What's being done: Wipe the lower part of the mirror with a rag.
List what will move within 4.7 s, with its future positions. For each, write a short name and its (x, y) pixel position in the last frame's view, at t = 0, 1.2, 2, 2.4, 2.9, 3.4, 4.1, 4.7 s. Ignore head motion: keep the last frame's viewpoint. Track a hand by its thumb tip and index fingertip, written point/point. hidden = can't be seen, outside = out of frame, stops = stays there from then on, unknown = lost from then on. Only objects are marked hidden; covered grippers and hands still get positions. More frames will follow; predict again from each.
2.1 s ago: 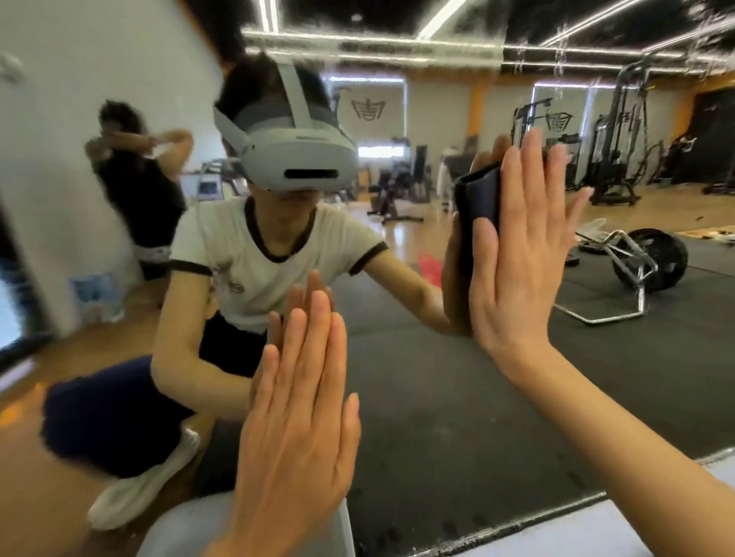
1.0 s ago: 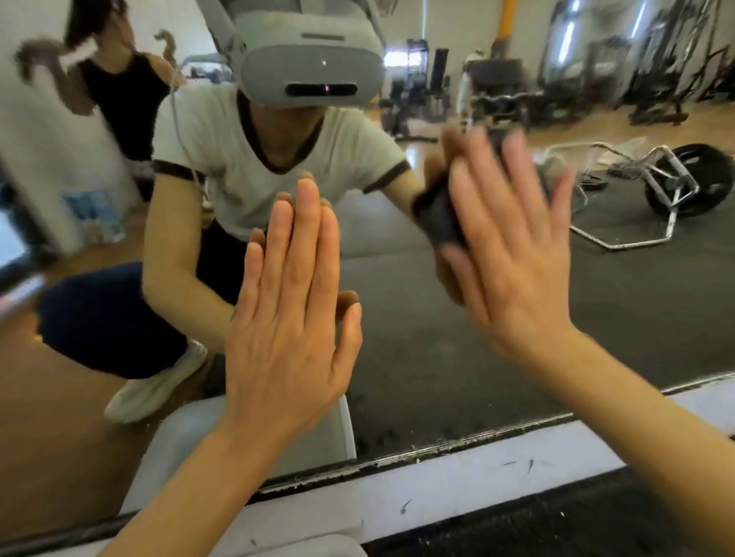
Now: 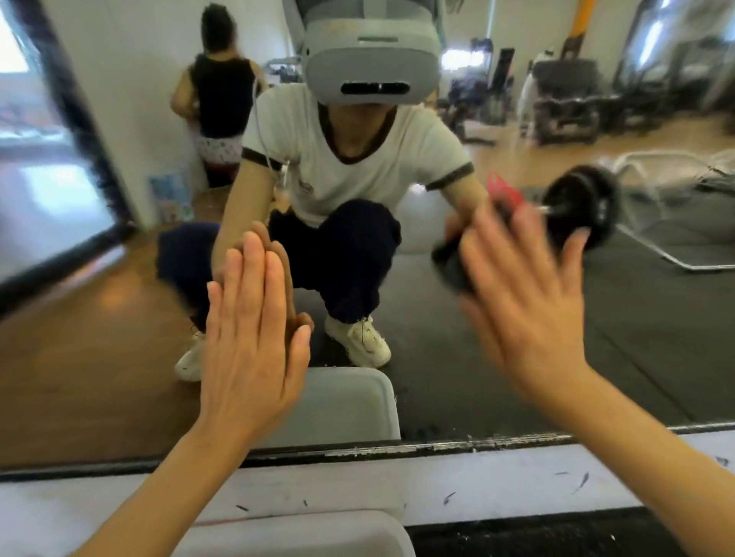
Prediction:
dark gray folded rag: (480, 255) (286, 241) (437, 313) (425, 342) (386, 363) (280, 371) (248, 335) (90, 292)
left hand: (298, 315)/(260, 243) (221, 314)/(164, 240) (210, 313)/(173, 244) (208, 314)/(171, 246) (144, 331)/(102, 258) (89, 339)/(29, 272) outside outside
right hand: (468, 269)/(477, 211) (267, 271)/(247, 208) (422, 321)/(479, 289) (413, 349)/(462, 312) (371, 370)/(424, 339) (273, 384)/(273, 344) (226, 342)/(270, 296) (85, 312)/(65, 251)

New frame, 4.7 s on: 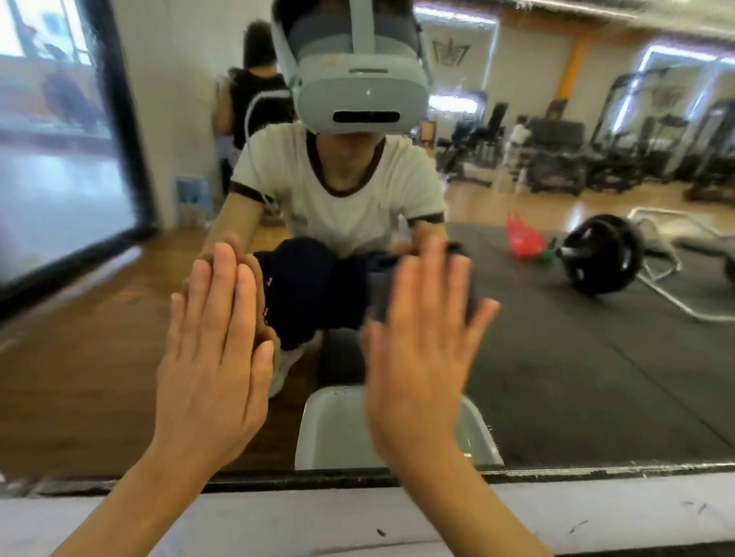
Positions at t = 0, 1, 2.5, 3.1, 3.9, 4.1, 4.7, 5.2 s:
dark gray folded rag: (419, 289) (370, 242) (470, 372) (342, 376) (229, 362) (218, 352) (73, 301) (83, 306)
left hand: (268, 331)/(237, 255) (173, 315)/(113, 229) (178, 329)/(140, 252) (63, 353)/(30, 280) (25, 357)/outside outside outside outside
right hand: (379, 309)/(428, 248) (339, 269)/(370, 195) (453, 384)/(517, 368) (327, 386)/(380, 352) (232, 386)/(213, 338) (200, 364)/(214, 306) (71, 343)/(31, 260) (68, 338)/(62, 266)

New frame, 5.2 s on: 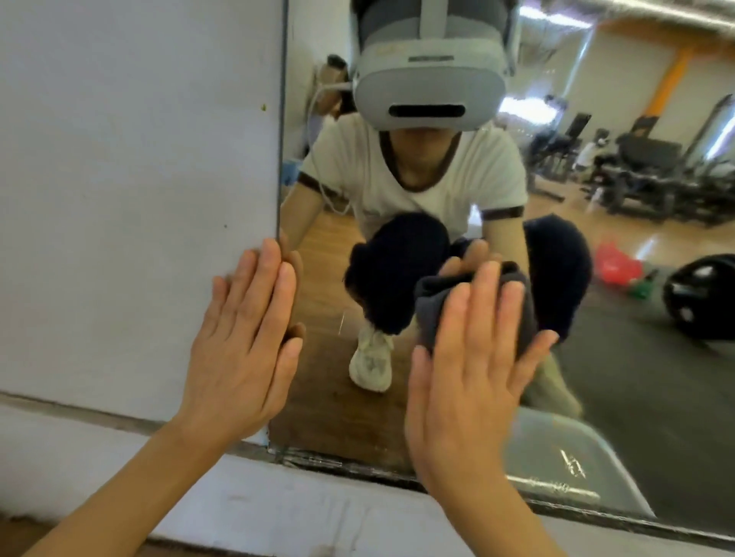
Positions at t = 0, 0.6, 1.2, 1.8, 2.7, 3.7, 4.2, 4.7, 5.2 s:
dark gray folded rag: (471, 310) (346, 288) (318, 294) (321, 406) (328, 422) (410, 426) (430, 448) (481, 465) (519, 459)
left hand: (295, 323)/(281, 253) (288, 322)/(267, 251) (264, 329)/(240, 264) (246, 366)/(232, 313) (237, 420)/(223, 363) (312, 438)/(299, 389) (355, 460)/(350, 409) (391, 458)/(394, 413) (400, 455)/(393, 409)
right hand: (428, 336)/(470, 270) (331, 333)/(308, 262) (316, 336)/(279, 276) (326, 436)/(274, 408) (337, 459)/(284, 441) (418, 453)/(369, 429) (448, 474)/(390, 457) (498, 489)/(443, 471) (538, 486)/(483, 468)

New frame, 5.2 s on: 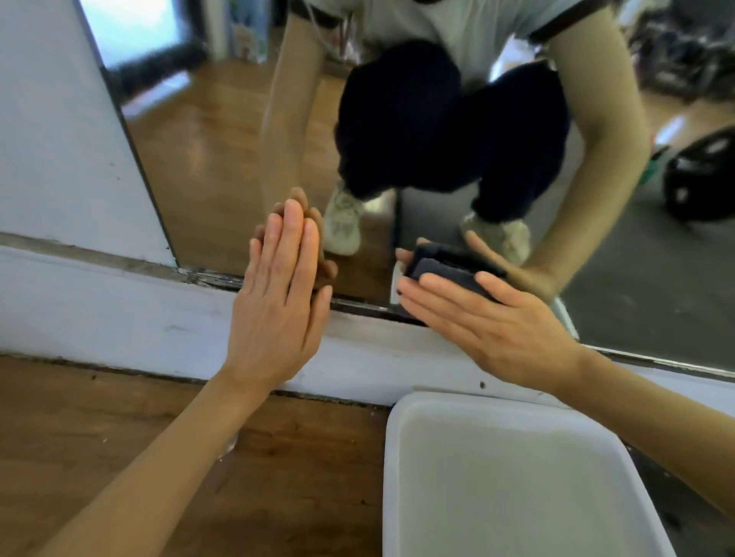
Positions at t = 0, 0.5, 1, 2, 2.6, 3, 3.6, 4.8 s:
dark gray folded rag: (450, 279) (509, 283) (521, 301) (654, 324) (564, 307) (728, 337) outside (727, 347)
left hand: (325, 277)/(303, 215) (388, 296)/(382, 236) (388, 294)/(381, 236) (493, 302)/(515, 241) (497, 312)/(505, 246) (512, 317)/(517, 249) (613, 329)/(615, 264) (676, 318)/outside
right hand: (467, 306)/(410, 286) (520, 306)/(468, 282) (534, 321)/(484, 303) (659, 349)/(609, 323) (558, 355)/(533, 334) outside/(687, 340) outside/(724, 333) (725, 371)/(699, 350)

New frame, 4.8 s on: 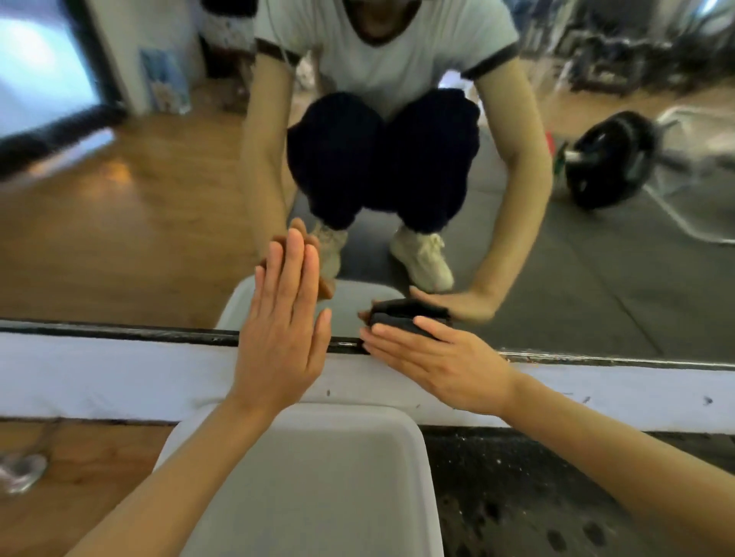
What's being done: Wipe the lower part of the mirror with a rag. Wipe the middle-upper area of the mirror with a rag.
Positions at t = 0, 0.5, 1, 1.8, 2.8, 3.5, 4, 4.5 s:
dark gray folded rag: (408, 324) (450, 325) (527, 226) (556, 329) outside hidden hidden hidden
left hand: (322, 303)/(302, 242) (370, 303)/(373, 232) (395, 258)/(401, 180) (406, 258)/(389, 181) outside unknown
right hand: (417, 347)/(373, 330) (451, 349)/(410, 335) (506, 260)/(494, 219) (559, 345)/(516, 327) outside unknown

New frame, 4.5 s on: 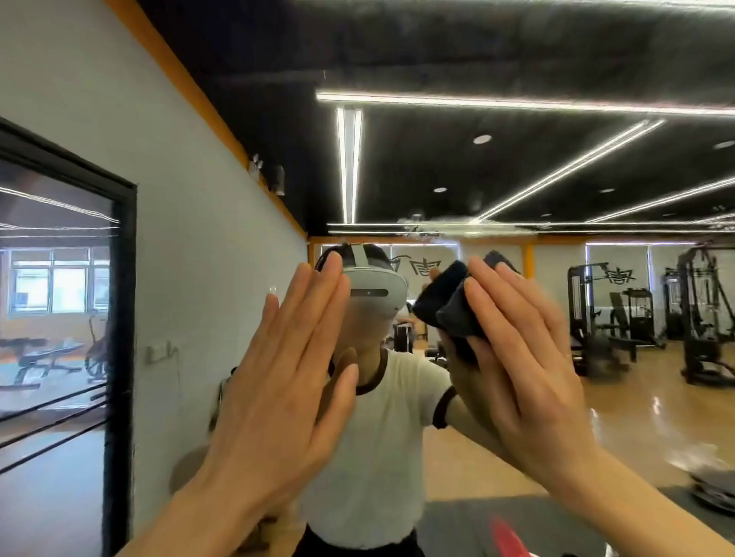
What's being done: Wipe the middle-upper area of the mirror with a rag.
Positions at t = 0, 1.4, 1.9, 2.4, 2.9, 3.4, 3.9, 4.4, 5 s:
dark gray folded rag: (473, 301) (376, 195) (394, 175) (354, 149) (435, 144) (487, 150) (404, 170) (192, 167) (222, 174)
left hand: (356, 353)/(341, 263) (188, 231)/(162, 152) (175, 224)/(147, 143) (176, 227)/(150, 147) (176, 228)/(146, 145) (176, 227)/(148, 146) (165, 223)/(145, 146) (117, 221)/(89, 144) (115, 220)/(83, 143)
right hand: (475, 330)/(474, 278) (353, 214)/(377, 145) (375, 184)/(403, 123) (338, 163)/(346, 95) (422, 120)/(442, 88) (477, 128)/(501, 93) (395, 181)/(392, 127) (156, 200)/(161, 134) (204, 203)/(211, 135)

